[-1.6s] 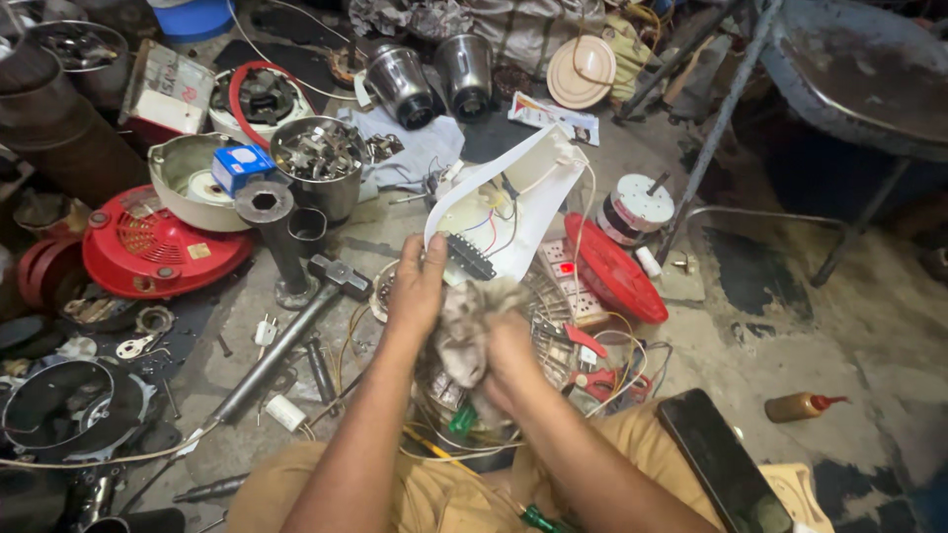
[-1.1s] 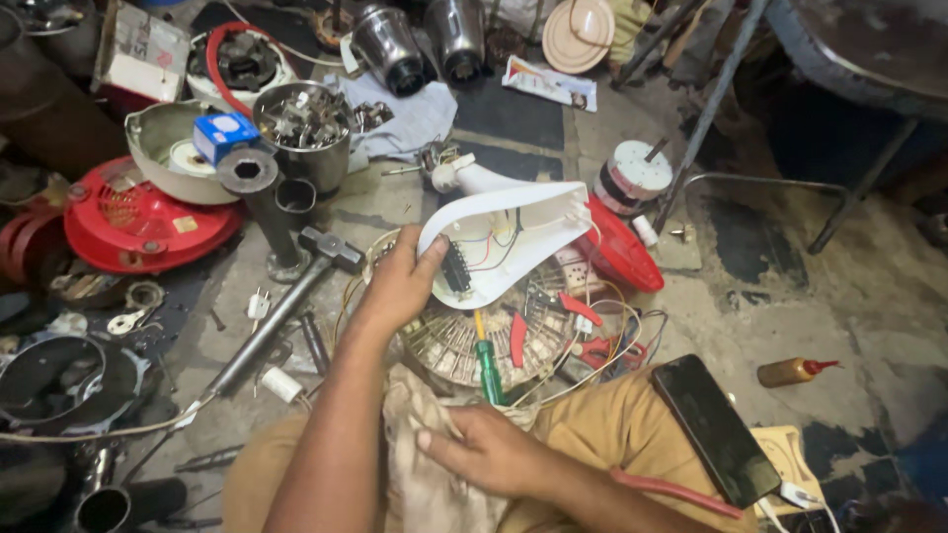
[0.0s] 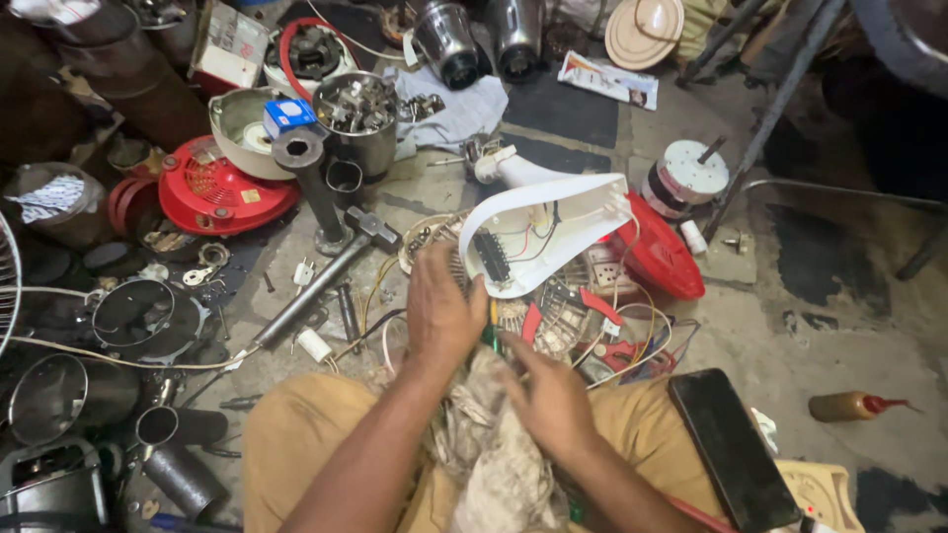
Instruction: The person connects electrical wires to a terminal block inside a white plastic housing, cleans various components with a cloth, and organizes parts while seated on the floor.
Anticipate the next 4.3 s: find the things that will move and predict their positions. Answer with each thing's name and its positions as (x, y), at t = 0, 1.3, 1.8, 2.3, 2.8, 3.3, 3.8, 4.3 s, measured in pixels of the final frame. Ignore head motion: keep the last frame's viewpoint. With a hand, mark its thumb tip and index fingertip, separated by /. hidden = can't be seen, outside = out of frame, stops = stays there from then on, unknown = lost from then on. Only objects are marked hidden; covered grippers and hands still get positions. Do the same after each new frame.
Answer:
dirty beige cloth: (496, 444) (466, 418) stops
green-handled screwdriver with yellow shaft: (493, 332) (542, 342) (538, 337) (534, 336) (532, 327) (539, 327) (543, 310) (513, 286)
left hand: (477, 283)/(450, 244) (497, 291)/(480, 240) (498, 291)/(480, 241) (499, 292)/(480, 243) (498, 292)/(480, 241) (500, 291)/(482, 241) (501, 273)/(482, 228) (495, 259)/(484, 236)
right hand: (500, 371)/(506, 332) (562, 375)/(563, 339) (560, 375)/(558, 337) (559, 379)/(552, 338) (560, 373)/(549, 333) (558, 339)/(553, 325) (556, 338)/(554, 306) (532, 319)/(526, 290)

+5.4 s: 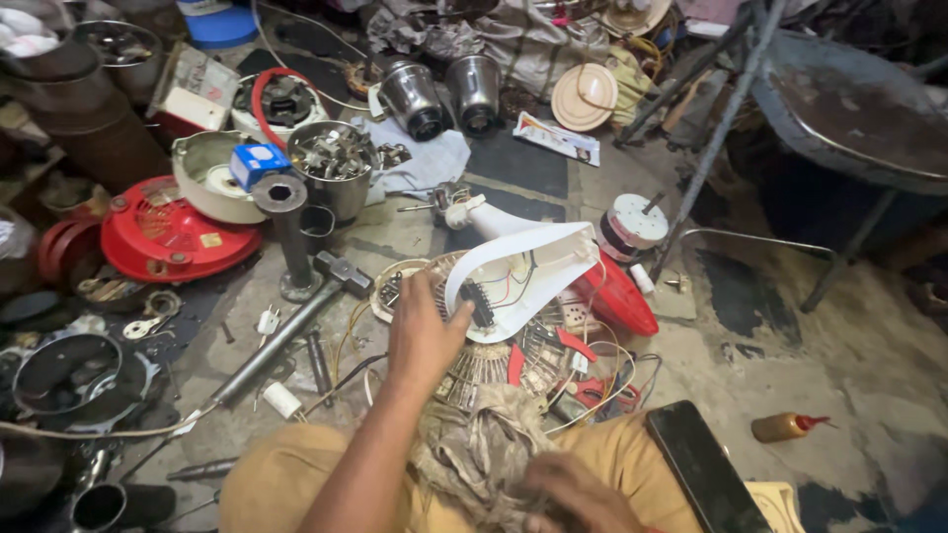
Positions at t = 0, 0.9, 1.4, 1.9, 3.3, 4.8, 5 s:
white plastic fan housing: (518, 274) (540, 263) (511, 270) (481, 248) (613, 375) (618, 285) (576, 281)
dirty beige cloth: (481, 449) (449, 261) (454, 357) (548, 354) hidden (453, 415) (453, 415)
green-handled screwdriver with yellow shaft: (496, 482) (461, 470) (442, 463) hidden hidden hidden hidden
left hand: (471, 306)/(438, 271) (553, 257)/(546, 240) (433, 319)/(420, 311) (535, 324)/(520, 286) (591, 455)/(571, 421) (423, 290)/(468, 247) (452, 316)/(443, 239)
right hand: (534, 525)/(523, 484) (579, 251)/(582, 231) (569, 244)/(575, 234) (558, 234)/(569, 213) (525, 208)/(505, 210) (625, 167)/(613, 163) (580, 252)/(569, 253)

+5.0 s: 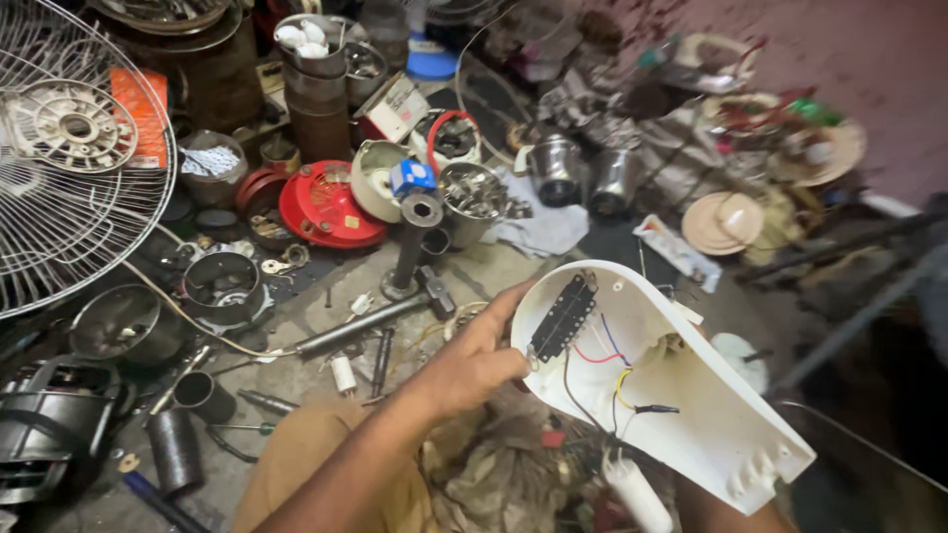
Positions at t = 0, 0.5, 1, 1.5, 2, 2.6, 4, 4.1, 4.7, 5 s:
white plastic fan housing: (652, 378) (586, 352) (567, 338) (548, 334) (539, 352) (537, 349) (573, 336) (569, 337) (574, 349) (574, 352)
dirty beige cloth: (489, 471) (489, 471) (489, 471) (489, 471) (489, 471) (489, 471) (468, 450) (482, 447) (507, 468) (480, 453)
left hand: (531, 350)/(548, 284) (497, 270)/(496, 253) (450, 284)/(454, 272) (475, 314)/(468, 303) (405, 259)/(393, 236) (438, 324)/(468, 321) (487, 333)/(487, 317) (485, 332)/(485, 317) (493, 353)/(498, 333) (493, 358)/(502, 332)
right hand: (663, 356)/(652, 353) (613, 353)/(601, 354) (600, 311)/(587, 309) (597, 307)/(582, 303) (603, 300)/(589, 296) (601, 300)/(585, 296) (496, 444)/(505, 420) (522, 415)/(532, 397) (563, 445)/(555, 418) (514, 429)/(520, 388)

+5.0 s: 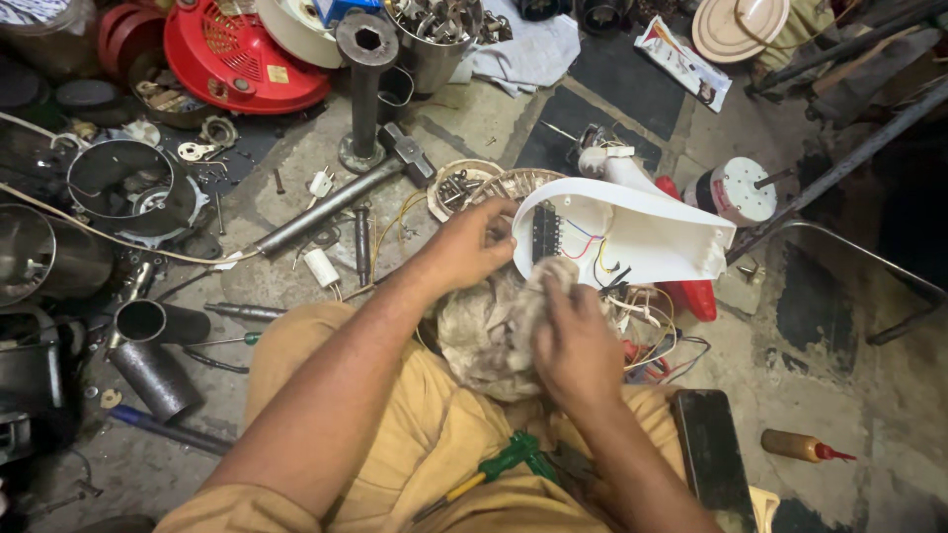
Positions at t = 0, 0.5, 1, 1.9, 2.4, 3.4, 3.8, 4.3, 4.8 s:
white plastic fan housing: (616, 232) (609, 236) (590, 201) (615, 215) (615, 215) (638, 218) (630, 211) (634, 209) (620, 210)
dirty beige cloth: (501, 333) (508, 358) (510, 321) (607, 379) (674, 448) (755, 303) (723, 292) (821, 331) (792, 294)
left hand: (515, 248)/(520, 214) (513, 253)/(514, 219) (490, 207)/(487, 177) (511, 321)/(526, 288) (548, 278)/(553, 250) (615, 174)/(597, 167) (599, 181)/(582, 174) (591, 169)/(571, 163) (573, 170)/(554, 150)
right hand: (549, 327)/(552, 281) (593, 341)/(609, 353) (566, 351)/(578, 347) (559, 350)/(564, 353) (586, 360)/(575, 326) (631, 224)/(625, 246) (623, 219)/(605, 216) (863, 293)/(827, 285) (750, 271)/(737, 259)

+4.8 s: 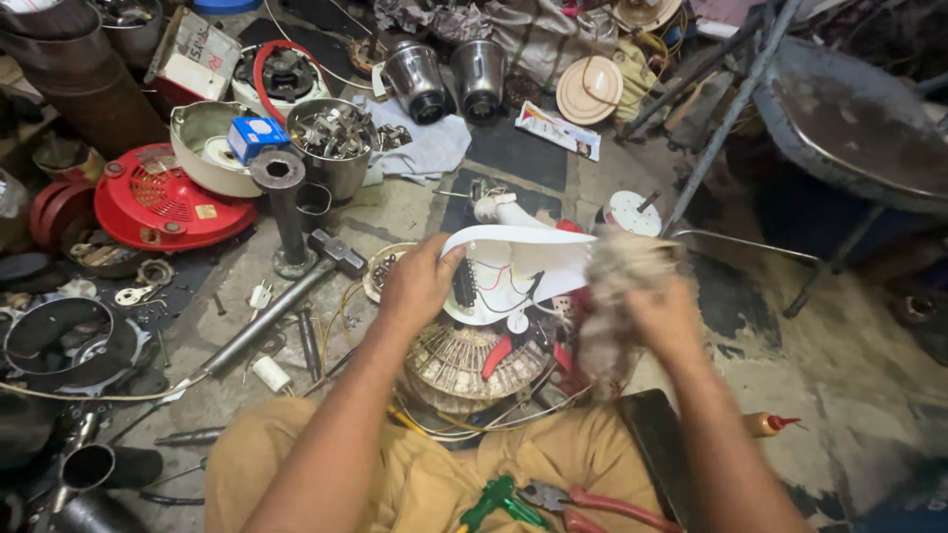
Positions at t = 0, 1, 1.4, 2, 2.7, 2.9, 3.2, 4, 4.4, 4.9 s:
dirty beige cloth: (622, 296) (300, 469) (300, 406) (399, 311) stops
left hand: (462, 244)/(446, 232) (239, 376)/(171, 331) (387, 364)/(355, 320) (380, 366)/(362, 325) (456, 295)/(433, 249) (455, 304)/(438, 253) (452, 308)/(439, 255) (565, 301)/(566, 276) (573, 286)/(576, 274) (559, 287)/(564, 254)
right hand: (622, 289)/(615, 282) (550, 357)/(551, 335) (521, 331)/(535, 316) (547, 304)/(561, 277) (561, 330)/(574, 306) (595, 304)/(600, 291) (607, 269)/(605, 263) (604, 290)/(600, 285) (586, 302)/(585, 298) (567, 298)/(565, 278)

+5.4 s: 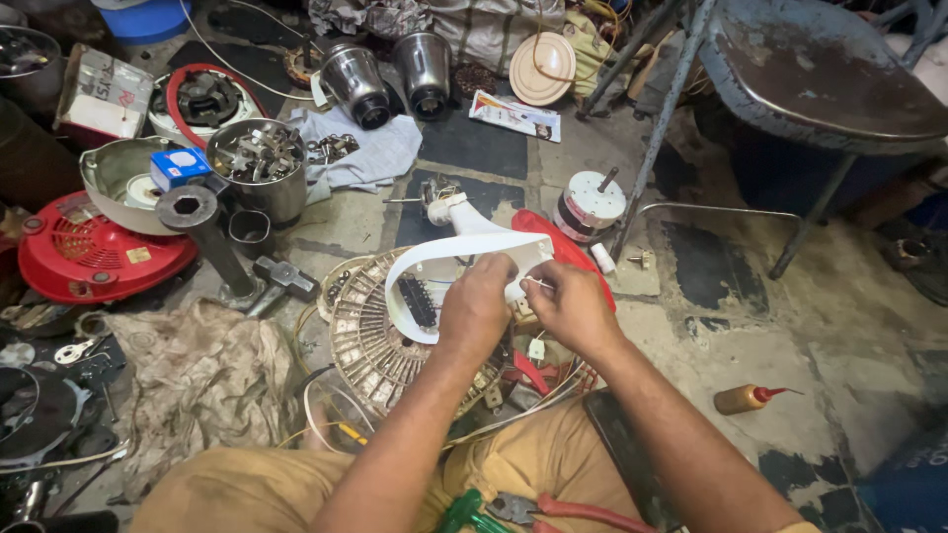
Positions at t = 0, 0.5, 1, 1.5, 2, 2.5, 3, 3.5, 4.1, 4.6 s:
white plastic fan housing: (456, 272) (458, 275) (474, 277) (472, 274) (475, 273) (471, 275) (447, 279) stops
red plastic fan base cover: (563, 249) (563, 249) (563, 249) (563, 249) (563, 249) (563, 249) (563, 249) (582, 260) (745, 260) (774, 323)
left hand: (504, 291)/(509, 272) (506, 293)/(518, 271) (447, 261)/(444, 242) (476, 291)/(437, 235) (462, 280)/(434, 244) (450, 279)/(417, 233) (297, 296)/(286, 285) (303, 306)/(290, 299) (264, 331)/(208, 329) (281, 335)/(242, 336)
right hand: (528, 287)/(533, 277) (555, 265)/(560, 261) (566, 259)/(566, 258) (561, 256)/(560, 258) (561, 254)/(556, 257) (564, 252)/(556, 249) (647, 293)/(650, 277) (615, 304)/(609, 310) (698, 336)/(683, 320) (718, 362)/(712, 358)

